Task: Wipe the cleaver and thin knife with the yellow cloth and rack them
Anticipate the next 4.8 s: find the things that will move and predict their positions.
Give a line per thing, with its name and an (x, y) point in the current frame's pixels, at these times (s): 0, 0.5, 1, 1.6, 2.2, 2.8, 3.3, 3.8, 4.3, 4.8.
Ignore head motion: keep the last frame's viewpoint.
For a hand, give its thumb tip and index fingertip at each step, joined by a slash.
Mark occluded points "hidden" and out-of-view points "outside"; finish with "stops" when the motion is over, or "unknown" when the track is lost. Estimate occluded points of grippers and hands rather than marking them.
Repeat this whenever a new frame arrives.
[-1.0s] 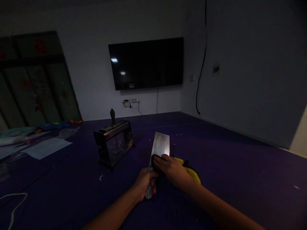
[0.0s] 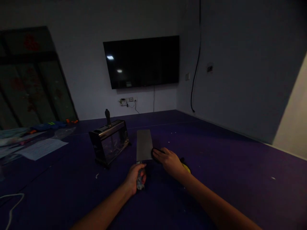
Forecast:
steel cleaver with patterned handle: (143, 152) (113, 109) (91, 119) (95, 116) (108, 111) (118, 124) (121, 124) stops
thin knife with black handle: (109, 124) (109, 124) (109, 124) (109, 124) (109, 124) (109, 124) (107, 115) (104, 106) (123, 91) (167, 160)
yellow cloth with dark backing: (180, 165) (179, 166) (179, 165) (178, 166) (180, 165) (181, 165) (181, 165) (182, 165) (184, 166) (169, 161)
left hand: (147, 164)/(143, 171) (105, 119)/(100, 119) (79, 124)/(70, 123) (77, 114)/(80, 109) (106, 99)/(105, 102) (119, 118)/(119, 121) (117, 115)/(114, 104) (104, 88)/(103, 98) (128, 92)/(127, 85) (169, 186)/(180, 191)
right hand: (162, 159)/(153, 155) (165, 158)/(156, 153) (164, 157)/(156, 152) (163, 157)/(156, 154) (163, 160)/(155, 155) (162, 159)/(155, 156) (162, 159)/(155, 156) (164, 160)/(155, 155) (167, 158)/(157, 150) (168, 148)/(161, 151)

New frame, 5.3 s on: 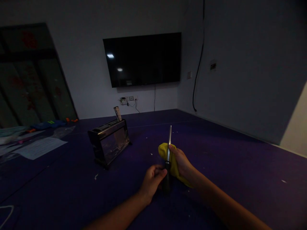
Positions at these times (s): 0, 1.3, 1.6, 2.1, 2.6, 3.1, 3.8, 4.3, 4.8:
thin knife with black handle: (168, 158) (159, 157) (161, 156) stops
yellow cloth with dark backing: (174, 164) (169, 175) (170, 175) (168, 175) stops
left hand: (166, 171)/(163, 169) (162, 167)/(160, 176) (164, 169)/(162, 177) (163, 168)/(161, 177) (163, 168)/(161, 176) (164, 169)/(162, 181) (163, 168)/(162, 179) (165, 169)/(163, 175) (159, 165)/(161, 177)
right hand: (168, 146)/(165, 149) (160, 159)/(156, 159) (159, 160)/(158, 160) (158, 163)/(157, 162) (157, 162)/(156, 161) (158, 161)/(156, 162) (158, 160)/(157, 161) stops

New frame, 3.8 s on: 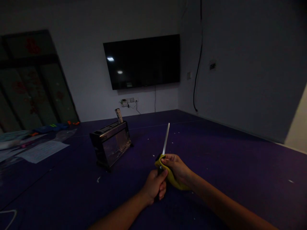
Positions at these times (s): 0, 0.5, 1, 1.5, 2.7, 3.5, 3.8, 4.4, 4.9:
thin knife with black handle: (163, 158) (163, 157) (164, 158) (165, 159) (166, 161) (165, 159) (165, 158) (171, 160) (169, 161)
yellow cloth with dark backing: (171, 176) (172, 176) (172, 175) (175, 175) (174, 171) (172, 171) (173, 169) (180, 166) (177, 167)
right hand: (161, 161)/(159, 162) (160, 162)/(158, 162) (162, 160)/(160, 162) (164, 156)/(163, 158) (167, 152)/(166, 156) (164, 153)/(163, 157) (165, 151)/(164, 154) (173, 143)/(173, 146) (171, 146)/(171, 149)

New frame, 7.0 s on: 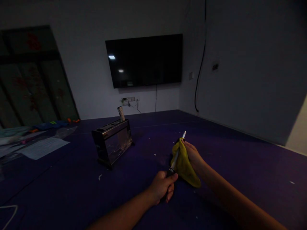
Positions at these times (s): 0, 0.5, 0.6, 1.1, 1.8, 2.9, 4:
thin knife with black handle: (174, 162) (174, 162) (174, 162) (170, 161) (172, 160) (181, 164) (172, 162)
yellow cloth with dark backing: (184, 165) (183, 165) (183, 165) (178, 167) (179, 168) (192, 161) (178, 165)
left hand: (177, 173)/(171, 187) (177, 173)/(172, 187) (177, 173)/(171, 187) (174, 171)/(173, 179) (175, 170)/(172, 183) (185, 179)/(175, 192) (177, 173)/(173, 186)
right hand: (179, 141)/(178, 144) (178, 142)/(178, 145) (178, 143)/(177, 146) (171, 148)/(170, 152) (171, 145)/(170, 150) (192, 134)/(192, 139) (175, 144)/(174, 150)

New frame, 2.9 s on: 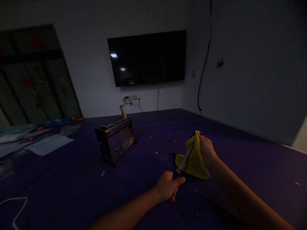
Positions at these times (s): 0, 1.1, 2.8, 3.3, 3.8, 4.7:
thin knife with black handle: (183, 163) (173, 161) (181, 165) stops
yellow cloth with dark backing: (194, 160) (180, 163) hidden hidden (196, 160) (197, 161)
left hand: (186, 178)/(176, 190) (178, 172)/(174, 183) (185, 178)/(175, 192) stops
right hand: (194, 133)/(194, 138) (177, 143)/(176, 149) unknown

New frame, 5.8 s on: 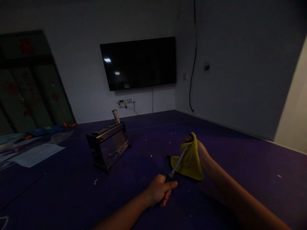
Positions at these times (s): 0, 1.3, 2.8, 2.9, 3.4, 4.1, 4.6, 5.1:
thin knife with black handle: (175, 169) (125, 131) (75, 133) (76, 131) (92, 107) (109, 127) stops
yellow cloth with dark backing: (190, 161) (182, 166) (182, 166) (182, 166) (182, 167) (182, 167) (182, 166) hidden
left hand: (178, 182)/(168, 196) (125, 143)/(125, 148) (62, 139)/(53, 139) (63, 138)/(53, 138) (87, 97)/(93, 100) (107, 124)/(108, 127) (99, 128)/(94, 121) (104, 142)/(85, 139)
right hand: (188, 136)/(190, 141) (179, 151)/(180, 155) stops

